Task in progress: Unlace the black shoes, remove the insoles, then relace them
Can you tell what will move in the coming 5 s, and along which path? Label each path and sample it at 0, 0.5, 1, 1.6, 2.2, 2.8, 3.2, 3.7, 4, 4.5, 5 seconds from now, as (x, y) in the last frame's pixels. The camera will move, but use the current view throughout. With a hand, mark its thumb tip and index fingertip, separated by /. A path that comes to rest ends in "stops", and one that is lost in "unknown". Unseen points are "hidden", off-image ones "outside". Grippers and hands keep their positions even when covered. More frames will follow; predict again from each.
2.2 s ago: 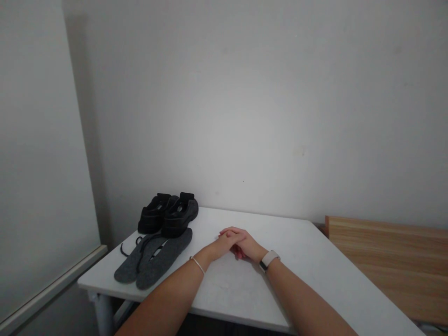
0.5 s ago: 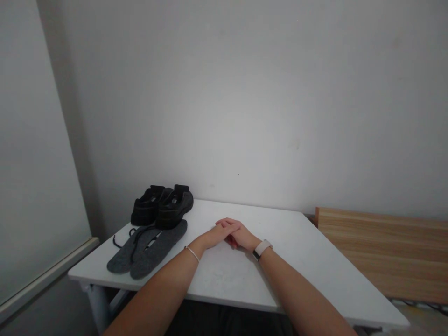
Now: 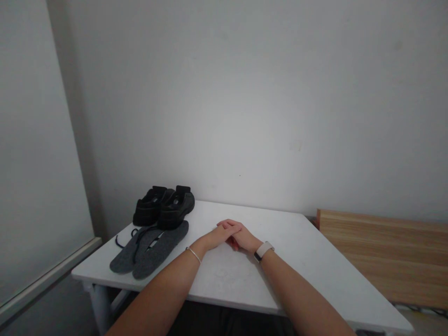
left hand: (242, 225)/(238, 243) (242, 225)/(237, 243) (242, 224)/(240, 239) (241, 225)/(240, 237) (242, 225)/(241, 237) (242, 224)/(241, 239) (241, 222)/(239, 224) (236, 215)/(235, 217) (236, 217)/(236, 216) (238, 220)/(235, 219) (238, 220)/(236, 220)
right hand: (223, 223)/(217, 229) (223, 224)/(217, 229) (223, 225)/(218, 230) (223, 225)/(218, 230) (223, 224)/(217, 230) (223, 224)/(218, 230) (227, 223)/(229, 208) (232, 216)/(232, 215) stops

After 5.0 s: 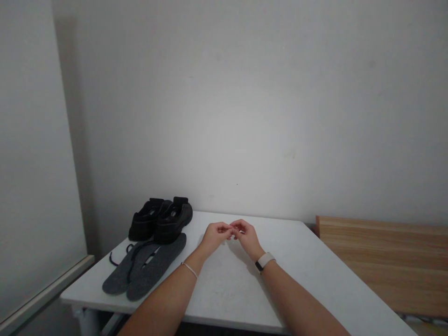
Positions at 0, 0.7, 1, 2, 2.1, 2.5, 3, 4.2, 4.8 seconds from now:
black shoe: (173, 220) (173, 220) (173, 220) (173, 220) (175, 220) (176, 218) (222, 230) (238, 253) (238, 252)
gray insole: (156, 267) (156, 267) (156, 267) (156, 267) (156, 267) (156, 267) (156, 267) (164, 263) (181, 240)
left hand: (236, 231)/(234, 231) (236, 230)/(234, 230) (236, 230)/(234, 230) (178, 221)/(172, 217) (168, 231)/(167, 221) (174, 221)/(174, 221) (226, 245)/(224, 249) (169, 245)/(164, 238) (186, 223)/(187, 219)
right hand: (229, 229)/(231, 228) (229, 228)/(230, 227) (230, 228)/(230, 227) (230, 229)/(229, 228) (230, 229)/(229, 228) (230, 229)/(229, 229) (240, 217)/(235, 220) (236, 219)/(230, 222) (244, 209)/(238, 213)

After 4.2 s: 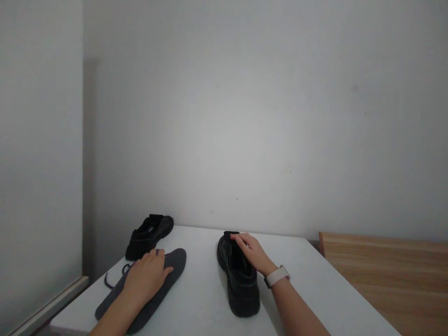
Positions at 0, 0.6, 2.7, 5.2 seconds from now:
black shoe: (238, 273) (238, 273) (244, 276) (241, 286)
gray insole: (161, 285) (180, 260) (243, 246) hidden
left hand: (166, 264)/(162, 258) (185, 240)/(186, 237) (226, 249)/(232, 255) (216, 247)/(225, 247)
right hand: (235, 236)/(229, 239) (243, 226)/(237, 230) (264, 261)/(255, 270) (235, 273)/(236, 282)

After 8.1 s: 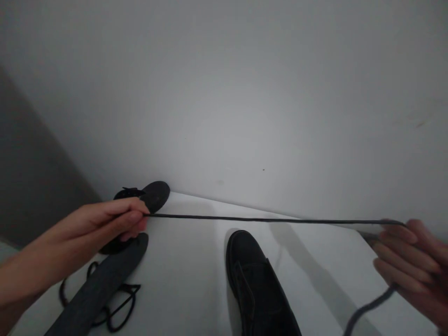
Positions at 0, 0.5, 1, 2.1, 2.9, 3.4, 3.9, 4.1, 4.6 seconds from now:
black shoelace: hidden hidden (244, 240) (249, 240) (249, 239) (250, 239) (257, 240) (257, 239) (260, 240)

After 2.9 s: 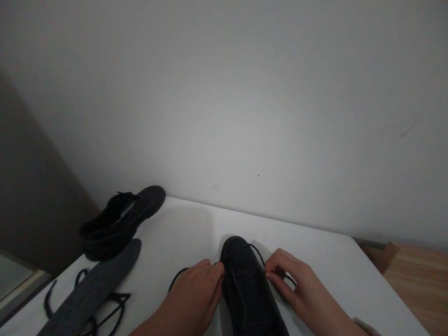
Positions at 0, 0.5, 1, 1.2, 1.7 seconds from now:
black shoe: (249, 288) (249, 288) (249, 294) (250, 295) (253, 303)
black shoelace: (244, 245) (244, 245) (251, 247) (252, 246) (255, 247)
left hand: (216, 278)/(222, 286) (220, 276)/(232, 273) (245, 272)/(240, 279) (237, 269)/(244, 274) (247, 263)/(246, 272)
right hand: (267, 271)/(266, 281) (267, 270)/(264, 280) (263, 285)/(252, 283) (267, 276)/(247, 272) (259, 266)/(250, 272)

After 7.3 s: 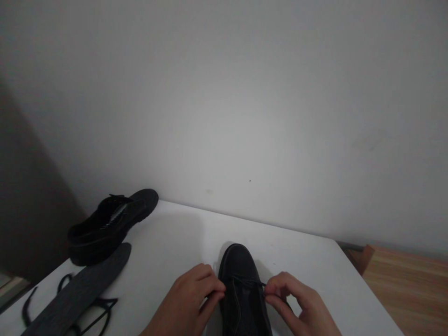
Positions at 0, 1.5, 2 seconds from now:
black shoe: (243, 292) (249, 299) (250, 310)
black shoelace: (244, 281) (250, 289) hidden
left hand: (216, 290)/(226, 297) (242, 297)/(243, 302) (239, 292)/(247, 291)
right hand: (266, 295)/(267, 300) (264, 297)/(252, 295) (263, 295)/(240, 284)

